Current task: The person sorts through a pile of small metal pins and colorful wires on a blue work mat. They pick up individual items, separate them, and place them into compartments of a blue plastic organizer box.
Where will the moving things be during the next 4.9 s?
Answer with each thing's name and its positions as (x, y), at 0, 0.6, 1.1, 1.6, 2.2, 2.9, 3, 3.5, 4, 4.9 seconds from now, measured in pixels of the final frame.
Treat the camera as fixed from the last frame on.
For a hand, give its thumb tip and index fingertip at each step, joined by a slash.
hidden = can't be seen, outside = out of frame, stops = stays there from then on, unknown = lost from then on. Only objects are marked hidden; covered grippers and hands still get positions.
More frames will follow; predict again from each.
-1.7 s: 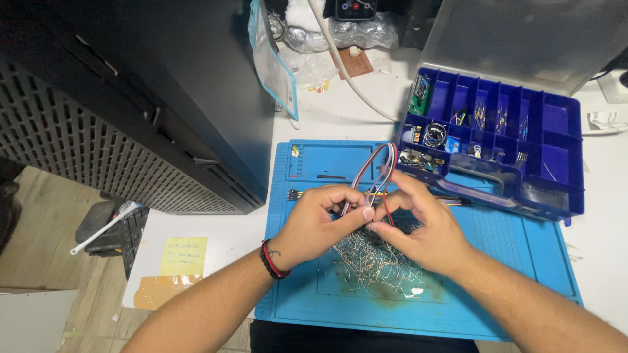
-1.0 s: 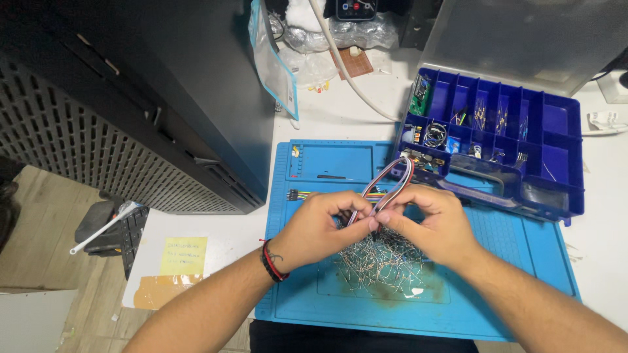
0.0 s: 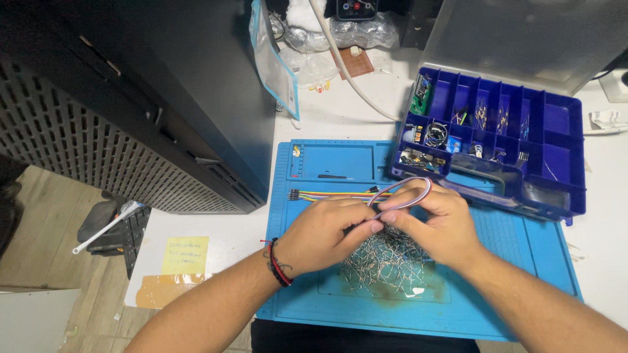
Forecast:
purple, white and red jumper wire strip: (399, 196) (400, 197) (397, 199) (400, 204) (392, 213) (393, 211) (384, 208) (341, 195) (364, 223) (377, 210)
left hand: (378, 224)/(377, 227) (373, 220)/(384, 218) (374, 222)/(371, 228) (369, 209)/(390, 205) (374, 231)/(388, 227) (371, 212)/(370, 225) (361, 203)/(359, 217) (357, 200)/(349, 200) (363, 231)/(370, 185) (371, 219)/(366, 210)
right hand: (380, 214)/(380, 206) (378, 215)/(381, 207) (395, 208)/(408, 174) (398, 207)/(411, 198) (401, 209)/(410, 185) (389, 211)/(400, 210) (381, 219)/(390, 211) (357, 250)/(354, 221) (370, 229)/(362, 206) (381, 209)/(376, 204)

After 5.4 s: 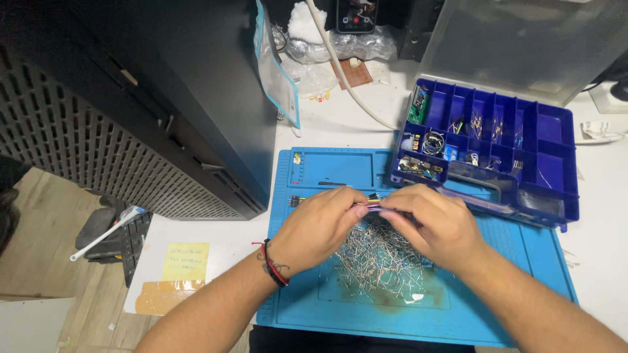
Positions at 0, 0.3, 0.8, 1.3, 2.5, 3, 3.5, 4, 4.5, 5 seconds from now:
purple, white and red jumper wire strip: (376, 208) (372, 225) (365, 238) (447, 104) (439, 104) (442, 108) stops
left hand: (364, 210)/(367, 204) (359, 208)/(364, 222) (361, 209)/(375, 220) (340, 191)/(353, 190) (352, 199)/(355, 191) (353, 200)/(355, 192) (354, 200)/(354, 194) (356, 199)/(355, 194) (364, 223)/(367, 209) (354, 226)/(363, 220)
right hand: (385, 211)/(382, 207) (385, 232)/(381, 225) (394, 264)/(378, 249) (459, 107)/(460, 96) (442, 118)/(441, 116) (466, 129)/(470, 122) (478, 107)/(491, 111) (497, 107)/(516, 123) (390, 237)/(393, 217) (384, 232)/(381, 230)

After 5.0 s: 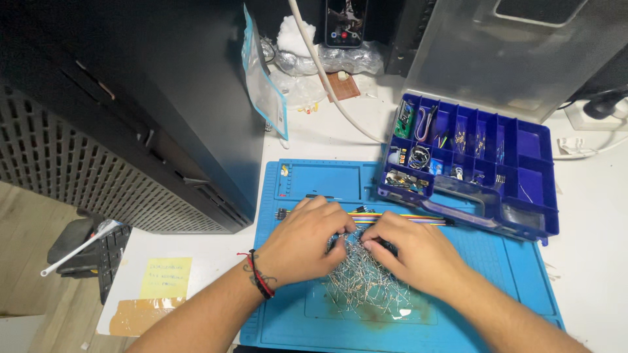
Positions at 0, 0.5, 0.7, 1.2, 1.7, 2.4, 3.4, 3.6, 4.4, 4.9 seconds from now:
small metal pin: hidden (369, 231) (370, 234) (376, 236) (390, 223) (386, 216) (384, 224) (387, 222) (382, 220) (381, 226)
left hand: (339, 241)/(349, 234) (365, 250)/(361, 232) (365, 240)/(362, 238) (369, 238)/(372, 233) (385, 221)/(387, 222) (369, 215)/(372, 215) (375, 224)/(380, 223) (371, 219)/(379, 218) (375, 220)/(375, 217) (374, 224)/(375, 224)
right hand: (371, 246)/(367, 244) (380, 233)/(378, 229) (384, 235)/(379, 229) (377, 246)/(381, 232) (391, 223)/(393, 221) (391, 229)/(400, 218) (387, 224)/(388, 226) (397, 223)/(397, 223) (388, 223)/(387, 221) (388, 226)/(386, 225)

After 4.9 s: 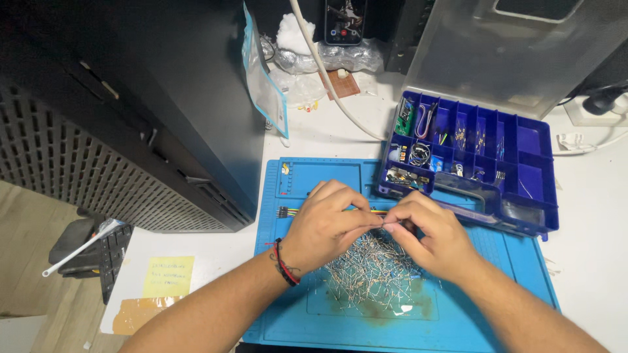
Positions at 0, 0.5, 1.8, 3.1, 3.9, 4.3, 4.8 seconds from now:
pile of small metal pins: (372, 268) (372, 268) (372, 268) (368, 265) (363, 267) (351, 265) (376, 248)
long rainbow ribbon cable: (378, 213) (378, 213) (368, 214) (362, 203) stops
left hand: (375, 222)/(376, 222) (368, 207)/(371, 206) (340, 225)/(331, 216) (335, 279)/(354, 239) (342, 257)/(350, 247) (331, 239)/(340, 239) (336, 234)/(344, 234)
right hand: (389, 224)/(387, 223) (417, 202)/(418, 200) (418, 219)/(414, 214) (385, 303)/(362, 246) (375, 282)/(368, 246) (362, 289)/(354, 260) (350, 336)/(331, 313)

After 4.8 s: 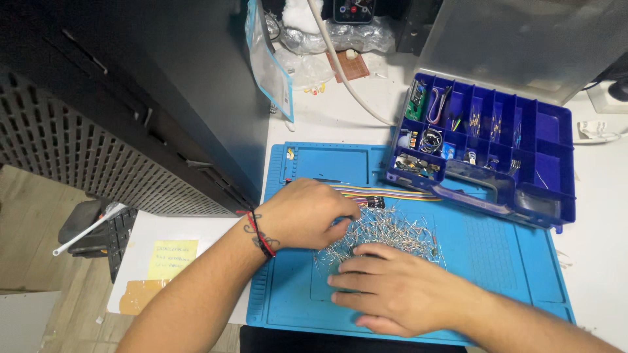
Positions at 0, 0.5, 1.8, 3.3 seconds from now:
pile of small metal pins: (383, 237) (368, 231) (367, 247) (388, 253)
left hand: (341, 222)/(350, 222) (340, 226)/(334, 228) (321, 277)/(307, 266) (379, 213)/(385, 207)
right hand: (353, 324)/(335, 300) (357, 282)/(342, 256) (379, 250)/(374, 229) (405, 207)/(406, 205)

